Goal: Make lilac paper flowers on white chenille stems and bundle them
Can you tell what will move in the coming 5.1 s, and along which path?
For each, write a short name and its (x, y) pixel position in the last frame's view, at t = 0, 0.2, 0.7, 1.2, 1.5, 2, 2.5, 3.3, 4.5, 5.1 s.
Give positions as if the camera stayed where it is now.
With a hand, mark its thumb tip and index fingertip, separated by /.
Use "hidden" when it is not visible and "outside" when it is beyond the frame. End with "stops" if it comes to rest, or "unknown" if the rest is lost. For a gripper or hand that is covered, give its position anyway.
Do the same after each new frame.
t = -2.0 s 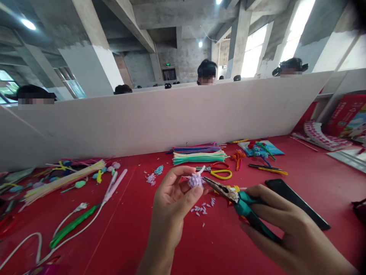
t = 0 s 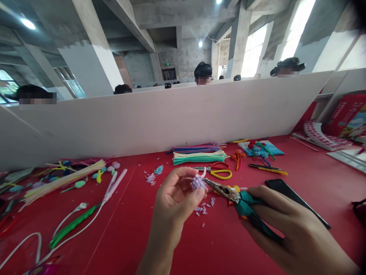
teal-handled pliers: (241, 202) (240, 202) (239, 200) (241, 202) (240, 202) (238, 200) (241, 201) (239, 199) (221, 218) (213, 251)
lilac flower on a short stem: (198, 183) (196, 183) (193, 183) (196, 181) (195, 181) (194, 182) (197, 182) (197, 184) (191, 168) (194, 175)
left hand: (204, 186)/(196, 176) (201, 182)/(196, 176) (195, 179)/(191, 173) (198, 181)/(192, 175) (199, 181)/(192, 174) (199, 180)/(192, 172) (198, 182)/(191, 171) (201, 183)/(192, 172) (180, 167)/(183, 162) (195, 175)/(189, 165)
right hand: (249, 217)/(242, 217) (250, 217)/(241, 215) (252, 215)/(246, 209) (247, 219)/(242, 220) (246, 217)/(240, 217) (250, 215)/(243, 207) (245, 220)/(244, 223) (246, 213)/(241, 212) (229, 229)/(228, 236) (222, 261)/(221, 264)

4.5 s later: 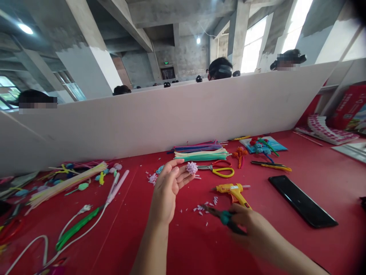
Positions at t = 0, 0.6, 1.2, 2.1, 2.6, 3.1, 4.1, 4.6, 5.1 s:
teal-handled pliers: (225, 217) (217, 250) (212, 241) stops
lilac flower on a short stem: (192, 168) (195, 175) (202, 179) (214, 175) (207, 195) (194, 213) (185, 197) (193, 201) (181, 197)
left hand: (180, 167)/(184, 162) (197, 175)/(190, 165) (202, 181)/(198, 170) (214, 181)/(207, 180) (203, 201)/(205, 197) (197, 214)/(194, 213) (190, 202)/(189, 205) (197, 207)/(194, 209) (185, 202)/(182, 207)
right hand: (233, 228)/(232, 235) (227, 260)/(226, 263) (210, 192)/(206, 177) (219, 185)/(211, 178) (217, 198)/(205, 192) (213, 201)/(205, 199) (238, 199)/(246, 199) (229, 203)/(231, 204) (190, 214)/(189, 215)

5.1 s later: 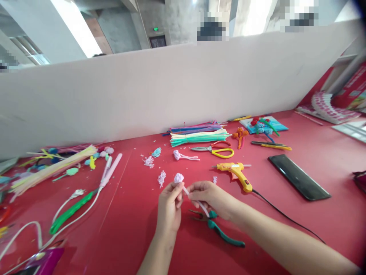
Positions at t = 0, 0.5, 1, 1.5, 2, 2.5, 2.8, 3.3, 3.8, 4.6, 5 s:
lilac flower on a short stem: (179, 179) (169, 167) (178, 150) (155, 145) (147, 149) (134, 151) (155, 159) (167, 156) (133, 154) (139, 149) (170, 146)
long pale chenille stem: hidden hidden hidden hidden hidden hidden hidden hidden (181, 133) (184, 123) (242, 151)
bundle of pastel chenille stems: (199, 137) (199, 137) (199, 137) (199, 137) (198, 140) (204, 138) (207, 137) (209, 135) (222, 131) (206, 136) (206, 136)
left hand: (184, 184)/(181, 189) (173, 170)/(171, 174) (185, 153)/(183, 154) (161, 148)/(159, 148) (160, 147)/(159, 150) (153, 143)/(147, 152) (168, 145)/(164, 150) (173, 148)/(174, 146) (149, 144)/(148, 147) (155, 142)/(157, 148) (187, 142)/(188, 150)
right hand: (190, 195)/(189, 196) (210, 182)/(206, 180) (191, 162)/(190, 163) (201, 147)/(196, 144) (197, 141)/(197, 136) (210, 138)/(206, 135) (216, 135)/(209, 133) (217, 134)/(210, 132) (226, 130)/(220, 125) (196, 145)/(198, 148) (192, 145)/(187, 146)

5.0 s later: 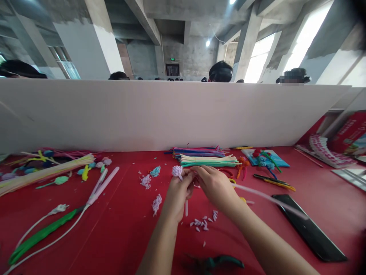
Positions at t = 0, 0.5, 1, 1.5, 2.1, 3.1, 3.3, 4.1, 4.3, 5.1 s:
lilac flower on a short stem: (177, 172) (185, 163) (154, 161) (168, 160) (209, 187) (184, 212) (184, 213) (196, 191) (186, 198) (194, 221)
lilac flower on a short stem: (176, 176) (176, 176) (176, 176) (191, 152) (221, 180) (192, 206) (191, 207) (202, 187) (193, 194) (201, 209)
lilac flower on a short stem: (177, 180) (177, 180) (177, 180) (196, 158) (234, 194) (228, 217) (237, 191) (227, 201) (209, 250) (218, 221)
long pale chenille stem: (252, 191) (222, 192) (224, 187) (236, 198) (263, 208) (289, 258) (300, 254) (285, 244) (265, 250) (273, 259)
left hand: (195, 171)/(194, 178) (194, 169)/(200, 169) (164, 165)/(165, 164) (177, 166)/(179, 164) (220, 190)/(218, 187) (191, 222)/(191, 224) (191, 220)/(194, 222) (201, 203)/(202, 203) (192, 207)/(190, 211) (223, 235)/(221, 228)
right hand: (199, 174)/(193, 174) (193, 182)/(195, 191) (186, 183)/(187, 177) (198, 166)/(200, 173) (234, 196)/(226, 195) (240, 238)/(236, 235) (240, 202)/(239, 208) (236, 223)/(235, 222) (228, 264)/(224, 260) (225, 245)/(230, 257)

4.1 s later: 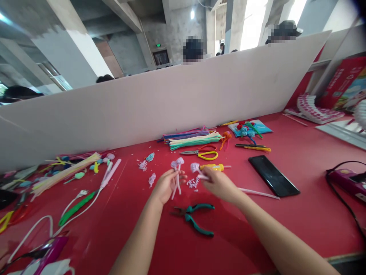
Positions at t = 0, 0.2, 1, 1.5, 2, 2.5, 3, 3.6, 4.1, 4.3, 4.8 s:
lilac flower on a short stem: (174, 165) (167, 171) (167, 186) stops
lilac flower on a short stem: (180, 162) (174, 168) (177, 177) (179, 184) stops
lilac flower on a short stem: (195, 167) (184, 202) (184, 180) (174, 174) (181, 168) (189, 176) (193, 192) (182, 173) (190, 179) (188, 178) (171, 159)
long pale chenille stem: (239, 189) (228, 197) (224, 198) (224, 189) (249, 161) (224, 133) hidden hidden hidden hidden hidden
left hand: (179, 173)/(181, 173) (173, 177)/(173, 181) (188, 189)/(190, 186) (173, 178)/(175, 182) (177, 169)/(178, 178) (183, 175)/(181, 184) (189, 190)/(188, 199) (179, 175)/(182, 180) (186, 179)/(186, 187) (183, 177)/(187, 182) (163, 166)/(168, 172)
right hand: (204, 182)/(204, 182) (200, 210)/(196, 207) (192, 195)/(194, 202) (193, 179)/(191, 178) (192, 166)/(186, 170) (190, 168)/(189, 175) (192, 179)/(190, 181) (187, 166)/(183, 170) (193, 169)/(190, 172) (193, 167)/(189, 170) (173, 169)/(177, 171)

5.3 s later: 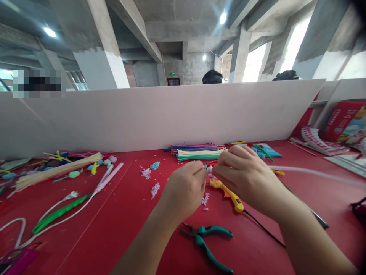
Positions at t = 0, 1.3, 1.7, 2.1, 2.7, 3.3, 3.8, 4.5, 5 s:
lilac flower on a short stem: (212, 172) (218, 184) (214, 166) (199, 162) (228, 176) (203, 158) (208, 160) (204, 157) (203, 158)
long pale chenille stem: (292, 170) (287, 160) (267, 176) (250, 190) (244, 207) (237, 231) (228, 202) (251, 223) (270, 219)
left hand: (203, 176)/(204, 187) (209, 181)/(208, 192) (205, 174)/(207, 180) (192, 166)/(194, 175) (214, 181)/(218, 190) (194, 162)/(195, 169) (203, 166)/(204, 172) (201, 164)/(201, 168) (196, 163)/(198, 170)
right hand: (217, 172)/(219, 181) (218, 175)/(219, 181) (209, 175)/(212, 179) (204, 171)/(202, 180) (220, 178)/(220, 186) (200, 176)/(197, 184) (209, 164)/(208, 156) (210, 160)/(213, 156) (205, 172)/(203, 179)

